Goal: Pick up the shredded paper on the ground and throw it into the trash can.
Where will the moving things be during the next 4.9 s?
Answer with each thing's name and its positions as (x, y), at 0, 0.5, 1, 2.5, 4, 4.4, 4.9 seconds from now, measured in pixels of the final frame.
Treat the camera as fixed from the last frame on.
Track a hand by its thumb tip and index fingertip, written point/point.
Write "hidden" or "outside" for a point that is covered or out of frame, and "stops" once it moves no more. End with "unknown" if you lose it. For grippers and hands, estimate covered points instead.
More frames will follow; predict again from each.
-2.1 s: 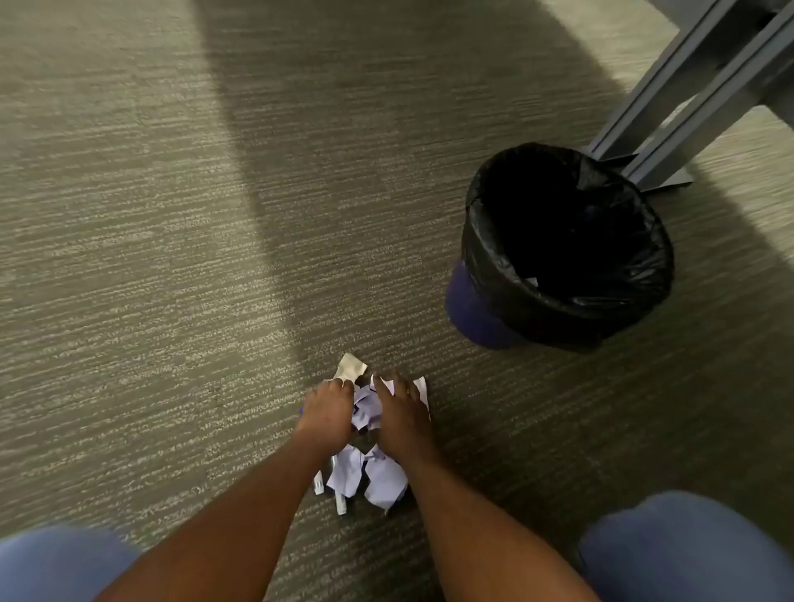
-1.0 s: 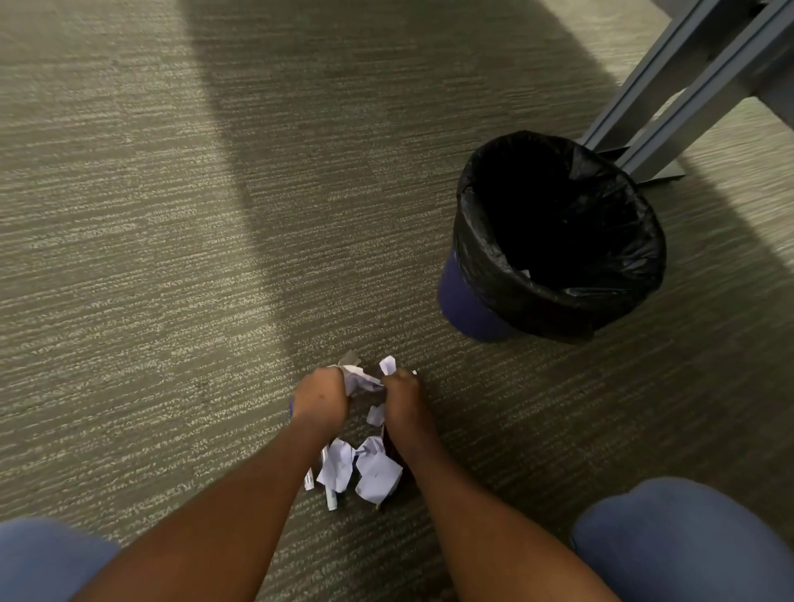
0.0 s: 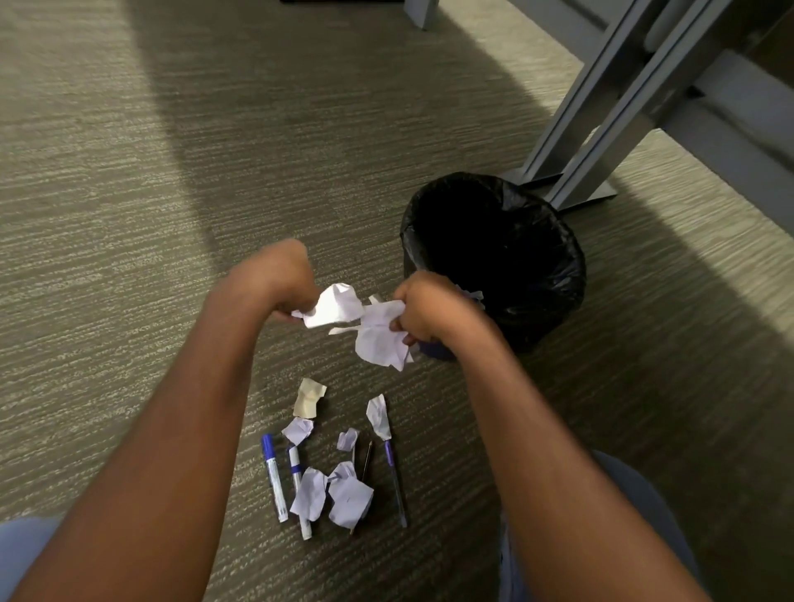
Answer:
crumpled white paper scrap: (331, 305) (422, 218) (490, 192) hidden hidden hidden hidden
large crumpled white paper scrap: (382, 334) (466, 247) (508, 228) hidden hidden hidden hidden
left hand: (308, 310)/(304, 307) (383, 227)/(387, 224) (457, 208)/(457, 212) (450, 237)/(440, 246) (309, 410)/(317, 394) (309, 416)/(319, 395) (304, 423)/(315, 392)
right hand: (394, 321)/(397, 317) (481, 238)/(486, 237) (531, 226)/(531, 233) (463, 223)/(475, 224) (375, 386)/(372, 372) (364, 414)/(368, 392) (343, 441)/(351, 409)

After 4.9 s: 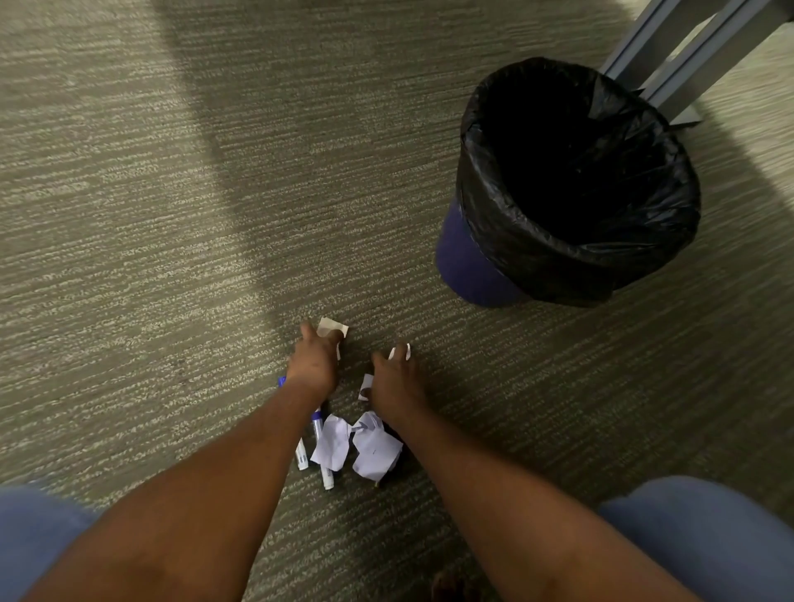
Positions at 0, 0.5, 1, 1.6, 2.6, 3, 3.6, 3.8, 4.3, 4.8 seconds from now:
beige and white paper scraps: (331, 330) (336, 343) (335, 343) (348, 311) (477, 126) (538, 144) hidden hidden hidden hidden
small white paper scraps: (401, 353) (365, 391) (374, 370) (385, 327) (529, 194) (580, 173) hidden hidden hidden hidden
left hand: (324, 369)/(337, 335) (329, 371)/(334, 348) (325, 366)/(329, 345) (341, 313)/(330, 319) (487, 177)/(480, 118) (549, 188)/(535, 136) (526, 178)/(545, 151) (532, 171)/(542, 144) (461, 66)/(453, 127) (371, 219)/(361, 239)
right hand: (368, 391)/(377, 356) (373, 375)/(370, 364) (379, 362)/(381, 349) (393, 323)/(396, 305) (518, 163)/(530, 152) (585, 153)/(610, 144) (582, 173)/(588, 160) (578, 167)/(584, 157) (509, 134)/(517, 145) (419, 210)/(423, 215)

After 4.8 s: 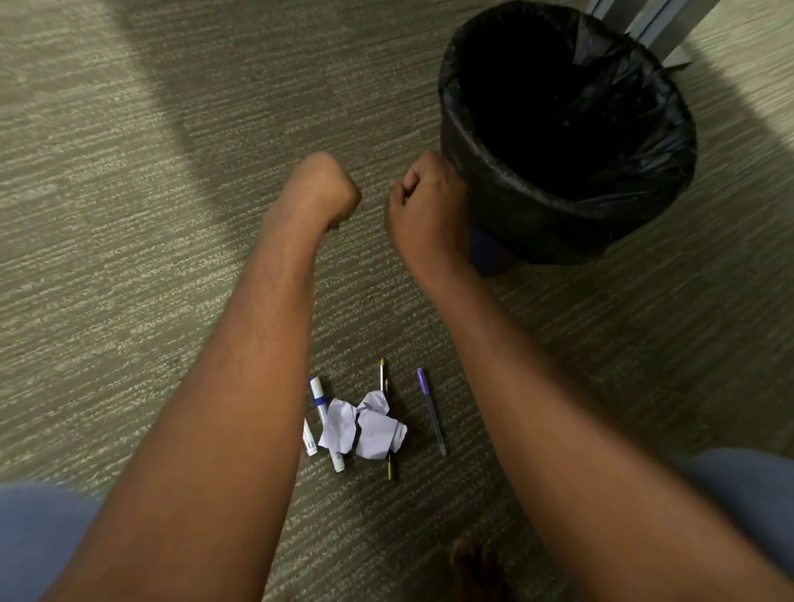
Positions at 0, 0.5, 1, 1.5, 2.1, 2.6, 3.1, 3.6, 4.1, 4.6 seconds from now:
oblong white paper scrap: (339, 426) (339, 426) (339, 426) (339, 433) (339, 429) (350, 376) (358, 296) (422, 183) (528, 109) (544, 122)
folded crumpled white paper scrap: (378, 429) (378, 429) (378, 429) (374, 433) (375, 434) (384, 379) (393, 306) (468, 204) (590, 128) (604, 132)
left hand: (353, 193)/(344, 215) (358, 349)/(346, 346) (346, 416)/(333, 399) (340, 408)/(345, 385) (343, 404)/(342, 386) (344, 367)/(343, 356) (353, 273)/(348, 280) (420, 151)/(422, 137) (513, 86)/(510, 75) (537, 135)/(539, 103)
right hand: (400, 177)/(405, 182) (392, 296)/(395, 284) (386, 379)/(389, 367) (374, 391)/(376, 392) (370, 432)/(375, 397) (377, 371)/(385, 347) (384, 304)/(399, 276) (455, 200)/(476, 186) (562, 133)/(604, 122) (580, 132)/(627, 121)

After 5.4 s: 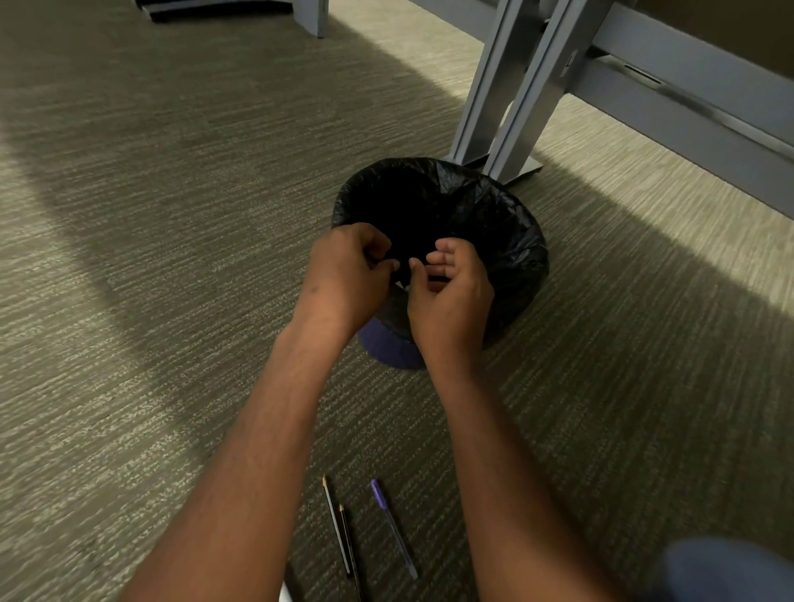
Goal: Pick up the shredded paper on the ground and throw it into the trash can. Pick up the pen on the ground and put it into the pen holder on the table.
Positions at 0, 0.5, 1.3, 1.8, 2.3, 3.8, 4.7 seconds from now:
pair of blue and white markers: (285, 593) (285, 593) (285, 593) (285, 593) (254, 588) (260, 577) (253, 556)
bunch of black and purple pens: (361, 535) (361, 535) (361, 535) (361, 535) (356, 538) (361, 514) (378, 503)
left hand: (392, 258)/(388, 244) (325, 315)/(320, 328) (302, 460)/(298, 464) unknown
right hand: (418, 258)/(436, 240) (353, 309)/(352, 294) (313, 444)/(330, 430) (327, 492)/(358, 480) (339, 526)/(354, 509) (363, 508)/(350, 496) (382, 500)/(385, 486)

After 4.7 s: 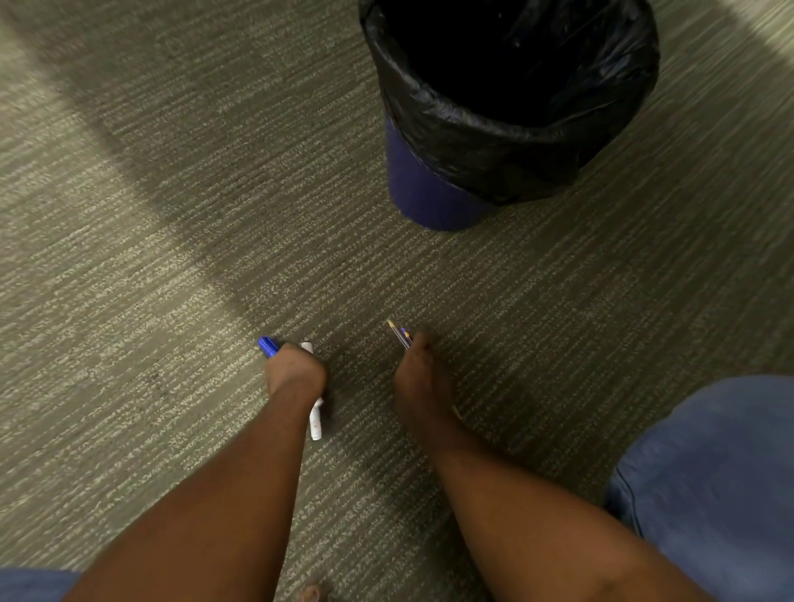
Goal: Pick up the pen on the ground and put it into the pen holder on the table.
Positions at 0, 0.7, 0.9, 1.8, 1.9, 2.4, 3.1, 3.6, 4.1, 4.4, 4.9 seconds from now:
pair of blue and white markers: (298, 384) (293, 319) (299, 287) hidden hidden hidden hidden hidden hidden hidden hidden
bunch of black and purple pens: (413, 355) (390, 286) (394, 252) hidden hidden hidden hidden hidden hidden hidden hidden
left hand: (303, 373)/(299, 366) (310, 327)/(302, 318) (321, 300)/(315, 293) unknown
right hand: (416, 352)/(419, 342) (390, 292)/(392, 277) (393, 264)/(397, 252) unknown

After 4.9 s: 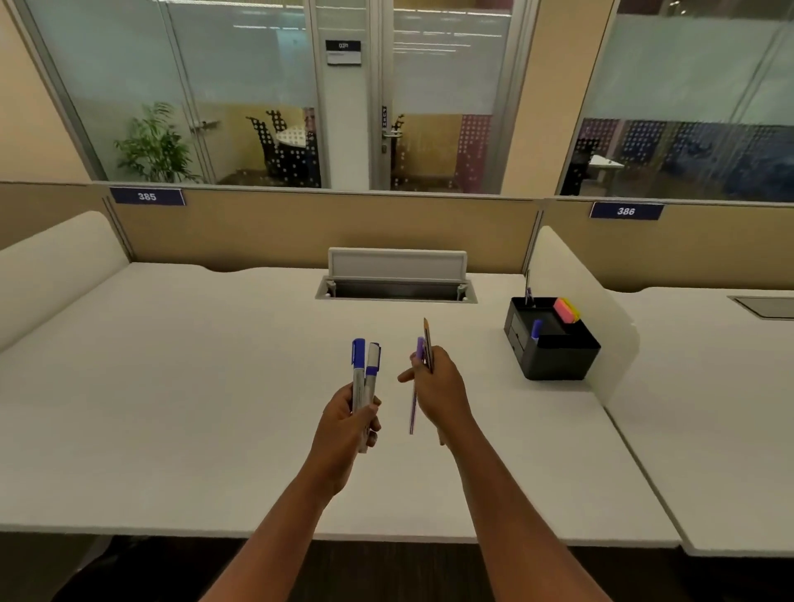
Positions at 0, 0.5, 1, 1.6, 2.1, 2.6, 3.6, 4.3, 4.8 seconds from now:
pair of blue and white markers: (363, 389) (427, 351) (447, 321) (484, 306) (500, 294) (507, 292) (496, 298) (487, 301) (484, 303)
bunch of black and purple pens: (426, 367) (490, 339) (516, 304) (549, 298) (574, 268) (568, 271) (562, 277) (539, 269) (529, 277)
left hand: (373, 403)/(378, 396) (440, 365)/(441, 354) (453, 334)/(456, 324) (492, 317)/(492, 311) (507, 305)/(508, 302) (515, 301)/(514, 297) (504, 308)/(503, 302) (495, 310)/(494, 305) (492, 313)/(492, 307)
right hand: (414, 351)/(411, 358) (481, 329)/(484, 334) (509, 299)/(512, 305) (547, 292)/(549, 292) (573, 267)/(579, 254) (568, 274)/(572, 263) (555, 273)/(558, 279) (530, 266)/(528, 263) (518, 281)/(515, 279)

